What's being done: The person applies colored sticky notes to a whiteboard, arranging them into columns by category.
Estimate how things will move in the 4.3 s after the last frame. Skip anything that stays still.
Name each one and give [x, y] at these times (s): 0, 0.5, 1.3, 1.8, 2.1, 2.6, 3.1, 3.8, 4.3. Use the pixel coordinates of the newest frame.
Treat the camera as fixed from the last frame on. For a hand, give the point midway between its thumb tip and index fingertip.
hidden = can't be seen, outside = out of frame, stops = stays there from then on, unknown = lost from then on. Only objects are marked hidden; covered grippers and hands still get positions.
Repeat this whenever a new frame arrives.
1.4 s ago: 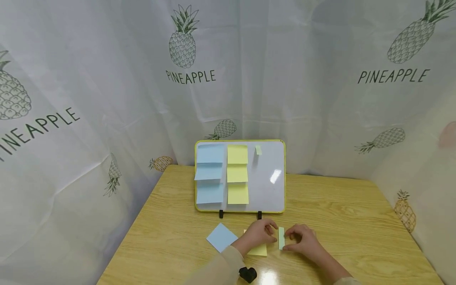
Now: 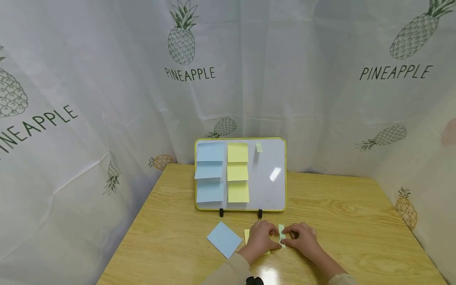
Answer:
narrow pale green sticky note: [281, 235] [282, 235] [283, 232] [284, 228] [284, 225] [283, 222] [284, 220] [285, 217] [284, 215]
left hand: [283, 246] [283, 246] [285, 244] [285, 243] [285, 243] [285, 242] [285, 241] [285, 238] [285, 237]
right hand: [284, 241] [285, 240] [288, 243] [288, 235] [287, 227] [286, 217] [286, 215] [287, 210] [287, 208]

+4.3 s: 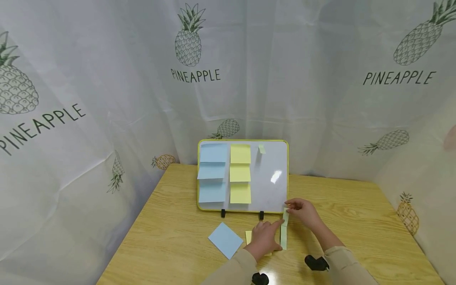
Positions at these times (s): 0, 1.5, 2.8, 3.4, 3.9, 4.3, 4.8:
narrow pale green sticky note: [286, 217] [272, 191] [262, 170] stops
left hand: [287, 239] [269, 194] [256, 166] [260, 169] stops
right hand: [289, 210] [281, 194] [265, 175] stops

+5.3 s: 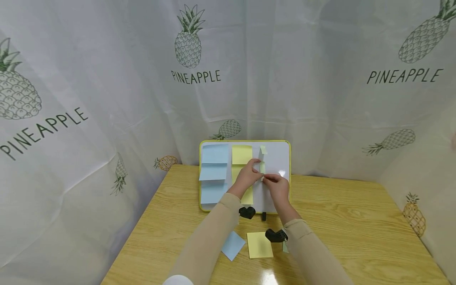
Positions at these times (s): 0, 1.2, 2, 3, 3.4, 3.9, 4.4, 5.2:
narrow pale green sticky note: [285, 246] [285, 246] [285, 246] [285, 246] [285, 246] [285, 246] [287, 239] [286, 235]
left hand: [264, 168] [265, 169] [274, 187] [284, 235] [283, 246] [283, 248] stops
right hand: [266, 178] [287, 211] [296, 223] [291, 243] [289, 246] [288, 245] [289, 244] [289, 239]

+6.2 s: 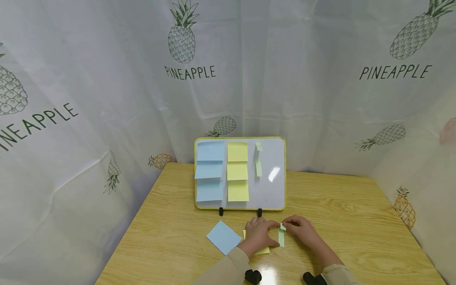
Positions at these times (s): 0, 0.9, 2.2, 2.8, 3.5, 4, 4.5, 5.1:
narrow pale green sticky note: [283, 226] [283, 221] [285, 220] [286, 217] [286, 215] [285, 207] [280, 203] [267, 195]
left hand: [283, 239] [284, 238] [282, 239] [281, 240] [281, 240] [282, 240] [281, 240] [263, 203]
right hand: [286, 226] [288, 223] [287, 219] [290, 215] [290, 211] [292, 206] [288, 201] [275, 200]

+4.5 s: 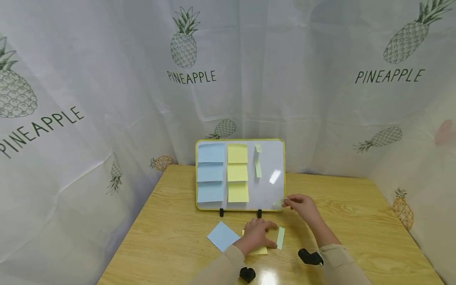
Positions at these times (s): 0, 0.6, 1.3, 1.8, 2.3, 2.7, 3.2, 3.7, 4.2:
narrow pale green sticky note: [279, 203] [267, 196] [259, 191] stops
left hand: [281, 240] [262, 203] [252, 190] [257, 192] [258, 191] [259, 191] [259, 189] [260, 190] [263, 191]
right hand: [287, 202] [274, 200] [264, 197] [262, 198] [262, 199] [262, 199] [263, 201] [265, 205] [276, 213]

